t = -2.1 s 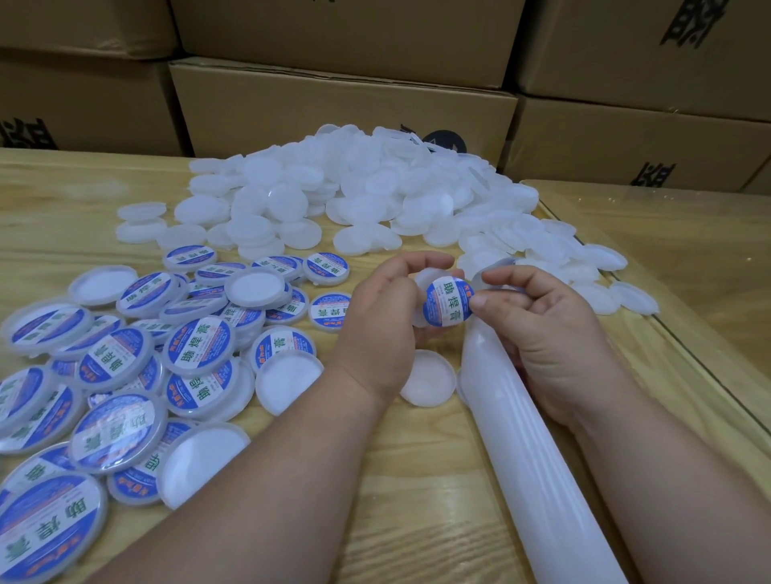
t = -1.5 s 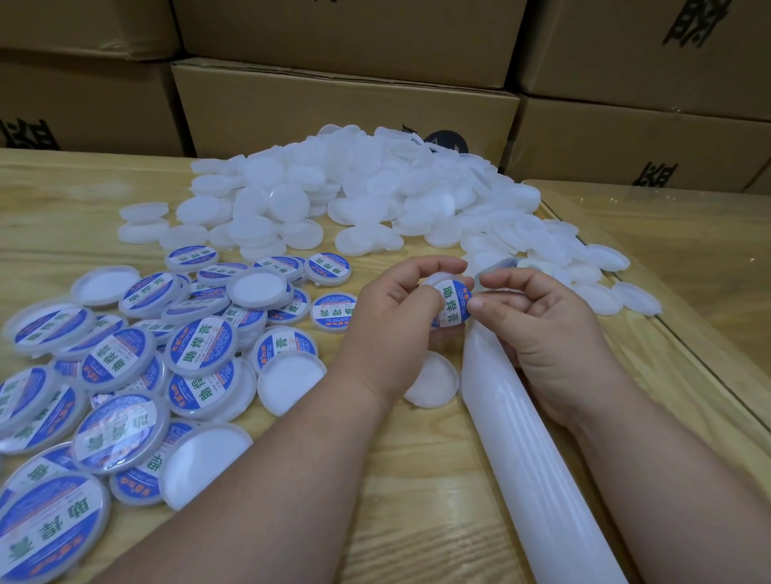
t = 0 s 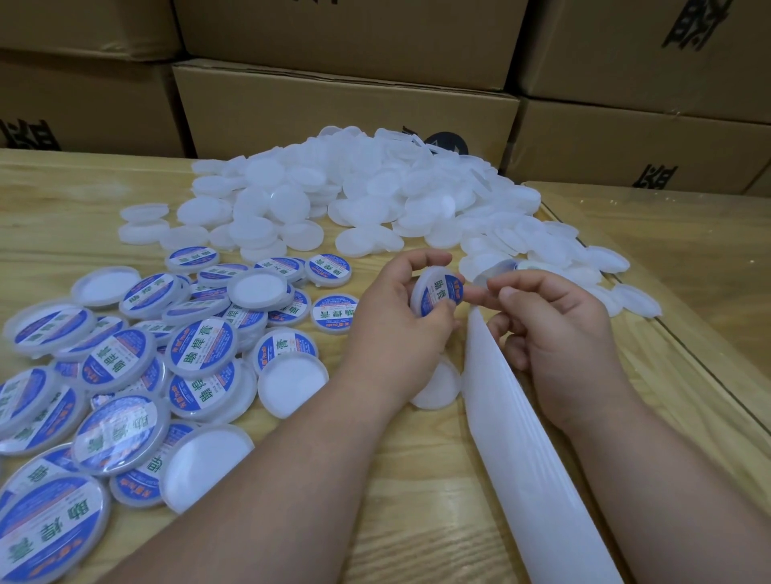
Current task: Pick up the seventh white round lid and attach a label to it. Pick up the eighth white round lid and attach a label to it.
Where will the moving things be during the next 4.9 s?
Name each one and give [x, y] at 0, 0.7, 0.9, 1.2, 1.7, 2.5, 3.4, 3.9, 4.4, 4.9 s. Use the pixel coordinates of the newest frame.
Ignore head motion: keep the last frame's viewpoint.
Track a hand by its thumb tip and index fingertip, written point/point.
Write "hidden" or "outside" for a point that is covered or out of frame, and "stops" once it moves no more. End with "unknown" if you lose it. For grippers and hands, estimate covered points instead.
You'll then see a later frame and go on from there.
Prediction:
white round lid: [436, 293] [395, 250] [366, 255] [259, 289] [296, 301] stops
white round lid: [437, 384] [437, 384] [437, 384] [437, 384] [450, 369] [472, 342] [459, 322] [452, 319] [405, 290] [419, 296]
label roll with backing strip: [504, 403] [510, 393] [509, 392] [508, 387] [527, 394] [550, 398] [515, 418] [522, 420] [527, 406] [521, 431]
round blue label: [441, 293] [396, 248] [368, 255] [340, 273] [296, 301] stops
round blue label: hidden hidden hidden hidden hidden hidden hidden hidden [444, 276] [469, 291]
left hand: [446, 301]/[451, 262] [416, 258]/[424, 259] [400, 244]/[417, 249] [291, 243]/[338, 239] [464, 359]/[496, 291] [491, 337]/[480, 295] [491, 322]/[485, 294] [477, 312]/[483, 296] [419, 291]/[444, 273] [439, 300]/[463, 286]
right hand: [497, 292]/[491, 291] [522, 295]/[510, 289] [521, 295]/[510, 289] [518, 297]/[507, 291] [487, 313]/[488, 322] [516, 316]/[503, 312] [480, 335]/[476, 329] [492, 336]/[480, 329] [522, 330]/[504, 283] [488, 320]/[477, 281]

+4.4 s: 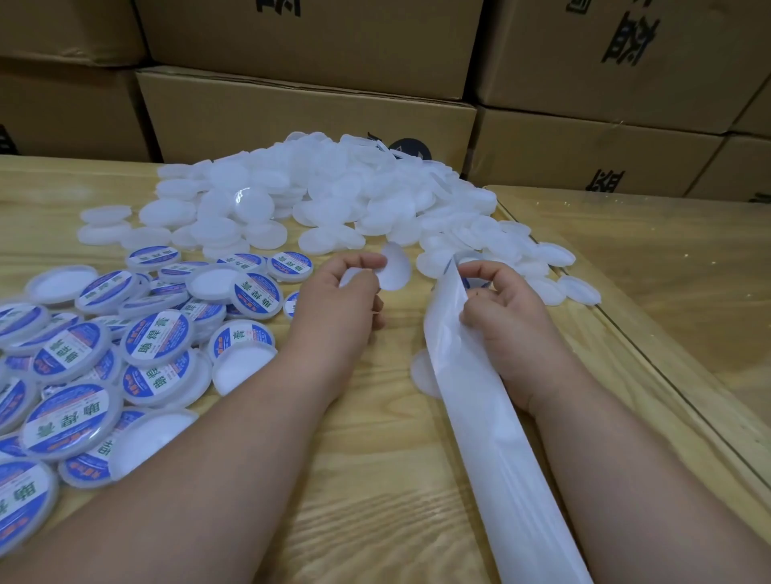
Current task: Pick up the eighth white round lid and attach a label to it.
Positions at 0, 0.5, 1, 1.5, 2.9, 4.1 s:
white round lid: [353, 278] [366, 283] [370, 302] [385, 281] [403, 297] [375, 274]
label roll with backing strip: [471, 385] [460, 404] [468, 403] [454, 400] stops
round blue label: [393, 266] [416, 280] [435, 268] [407, 300] [406, 298] [377, 273]
left hand: [371, 281]/[391, 263] [388, 288]/[410, 276] [353, 255]/[393, 252] [364, 252]/[403, 258] [393, 299]/[428, 268] [349, 226]/[396, 262]
right hand: [465, 314]/[450, 273] [433, 305]/[416, 267] [453, 277]/[466, 252] [430, 296]/[439, 269] [430, 296]/[439, 274] [426, 294]/[444, 321]

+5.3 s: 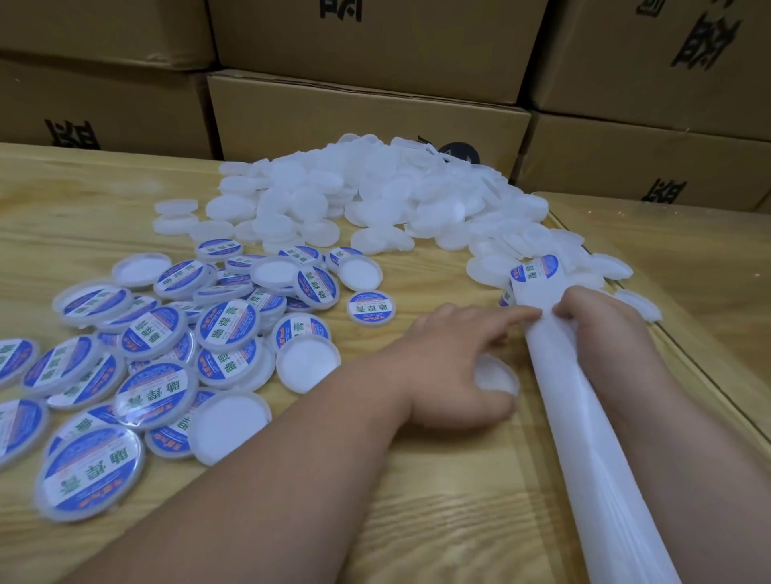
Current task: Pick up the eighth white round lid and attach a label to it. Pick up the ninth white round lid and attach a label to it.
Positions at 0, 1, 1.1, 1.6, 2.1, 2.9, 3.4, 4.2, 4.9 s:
white round lid: [495, 378] [457, 310] [459, 310] [461, 317] [456, 312] [417, 278] [420, 292] [442, 295] [446, 300]
label roll with backing strip: [566, 385] [515, 404] [516, 403] [507, 403] [511, 401] [515, 399] [521, 400] [517, 396] [515, 395]
round blue label: hidden hidden hidden hidden hidden [464, 289] [488, 278] [455, 301] [453, 302]
left hand: [511, 395]/[537, 309] [504, 327]/[489, 313] [505, 332]/[492, 314] [504, 336]/[506, 313] [492, 327]/[499, 305] [439, 292]/[466, 277] [409, 265]/[440, 262] [431, 302]/[478, 278] [442, 294]/[483, 277]
right hand: [556, 307]/[562, 310] [504, 333]/[501, 354] [509, 335]/[493, 340] [494, 328]/[493, 345] [481, 341]/[476, 340] [493, 312]/[491, 277] [505, 288]/[519, 262] [481, 299]/[491, 274] [478, 299]/[490, 275]

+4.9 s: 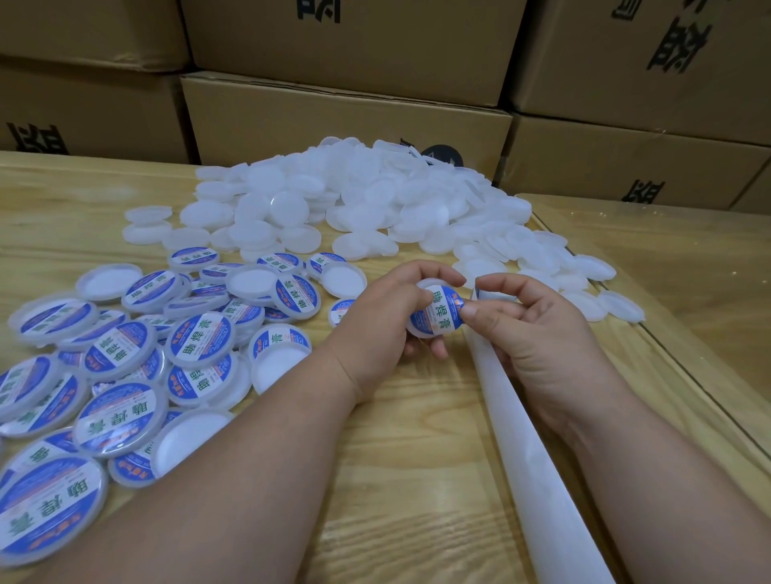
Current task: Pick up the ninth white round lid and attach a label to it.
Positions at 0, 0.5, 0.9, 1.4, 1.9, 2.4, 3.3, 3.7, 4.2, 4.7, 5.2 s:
white round lid: [430, 308] [432, 307] [415, 289] [400, 283] [329, 253] [314, 288] stops
label roll with backing strip: [502, 403] [495, 403] [478, 402] [491, 398] [491, 398] [491, 397] [502, 399] [505, 402] [507, 396] [515, 397] [531, 409]
round blue label: [437, 309] [437, 307] [418, 289] [405, 284] [329, 251] hidden hidden hidden hidden hidden hidden
bunch of white lids: hidden hidden hidden hidden hidden [484, 249] [484, 249] [488, 241] [486, 239] [501, 250] [489, 259]
left hand: [425, 301]/[468, 283] [430, 318]/[468, 286] [423, 308]/[439, 265] [410, 238]/[432, 254] [362, 241]/[383, 248] [440, 301]/[465, 281] [469, 293]/[481, 251] [495, 299]/[511, 247] [521, 287]/[511, 229] [523, 280]/[514, 247] [503, 296]/[503, 267]
right hand: [463, 306]/[475, 281] [465, 306]/[477, 287] [473, 295]/[468, 284] [531, 286]/[526, 281] [534, 289]/[528, 286] [513, 289]/[506, 318] [496, 332]/[512, 352] [501, 333]/[514, 352] [506, 333]/[517, 346] [511, 322]/[531, 347] [522, 323]/[549, 348]

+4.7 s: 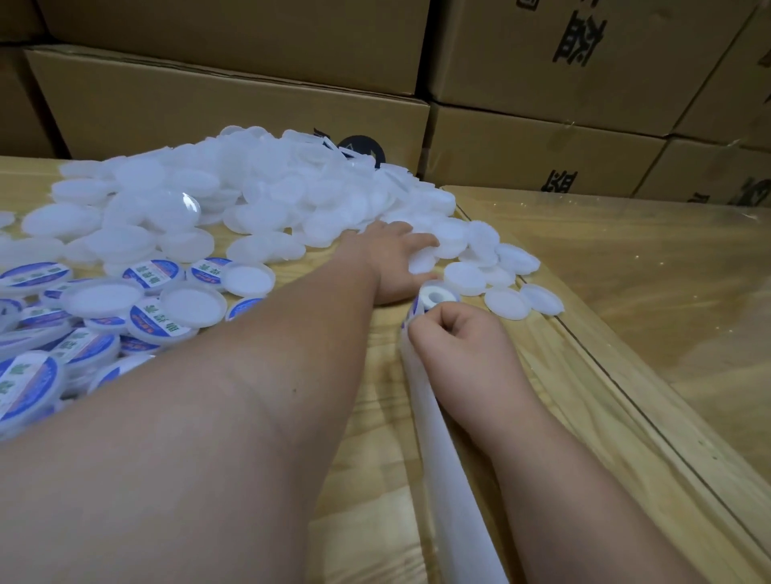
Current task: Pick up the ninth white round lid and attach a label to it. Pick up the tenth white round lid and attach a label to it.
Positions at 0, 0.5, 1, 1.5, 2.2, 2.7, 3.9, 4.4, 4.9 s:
white round lid: hidden hidden hidden [365, 365] [339, 319] [359, 345] [350, 334] [327, 320] [317, 316]
label roll with backing strip: [425, 409] [439, 424] [439, 435] [442, 436] [455, 414] [435, 435] [422, 440] [424, 435] [430, 451]
bunch of white lids: [416, 247] [398, 258] [374, 297] [348, 293] stops
left hand: [441, 276]/[433, 241] [419, 296]/[420, 264] [417, 350]/[406, 286] [376, 377]/[379, 367] [343, 311]/[349, 312] [395, 329]/[386, 341] [385, 331]/[383, 330] [342, 332]/[365, 320] [330, 326]/[361, 313]
right hand: [419, 328]/[438, 354] [429, 327]/[452, 356] [433, 332]/[448, 354] [424, 338]/[453, 359] [430, 361]/[418, 358] [418, 372]/[391, 357] [400, 366]/[384, 343] [430, 360]/[405, 310] [403, 352]/[389, 320]

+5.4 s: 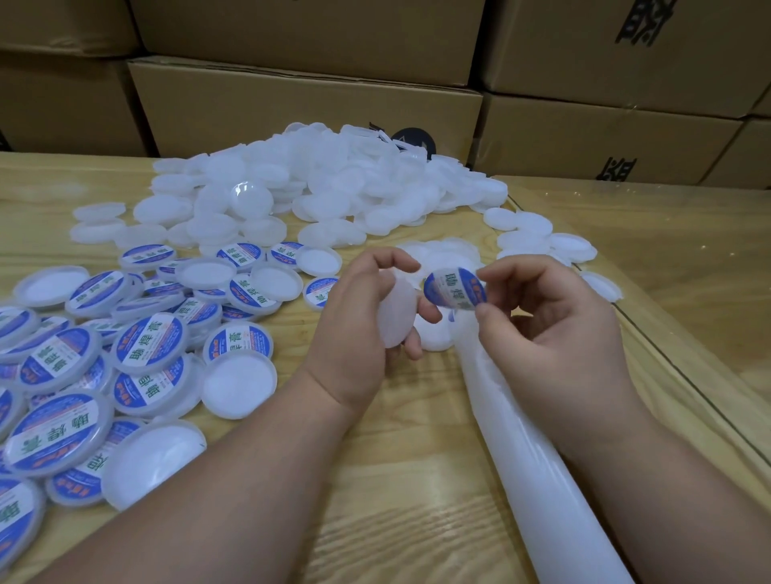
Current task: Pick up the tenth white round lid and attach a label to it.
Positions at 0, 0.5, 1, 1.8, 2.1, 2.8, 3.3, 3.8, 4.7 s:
white round lid: [396, 309] [408, 297] [426, 305] [436, 310] [417, 299] [351, 252] [355, 274] stops
label roll with backing strip: [500, 415] [505, 409] [502, 409] [505, 410] [497, 409] [503, 388] [500, 385] [527, 386] [539, 406]
round blue label: [454, 289] [453, 293] [435, 308] [444, 310] [415, 295] [352, 251] hidden hidden hidden
left hand: [389, 283]/[416, 273] [396, 267]/[435, 264] [414, 317]/[462, 274] [438, 300]/[473, 283] [446, 287]/[454, 263] [328, 239]/[362, 251] [302, 260]/[298, 242] [493, 323]/[462, 371] [538, 443]/[512, 470]
right hand: [478, 310]/[477, 280] [476, 302]/[494, 256] [462, 308]/[479, 271] [464, 305]/[482, 275] [488, 301]/[484, 274] [505, 288]/[510, 277] [465, 317]/[482, 295] [488, 312]/[510, 299] [556, 298]/[519, 315]

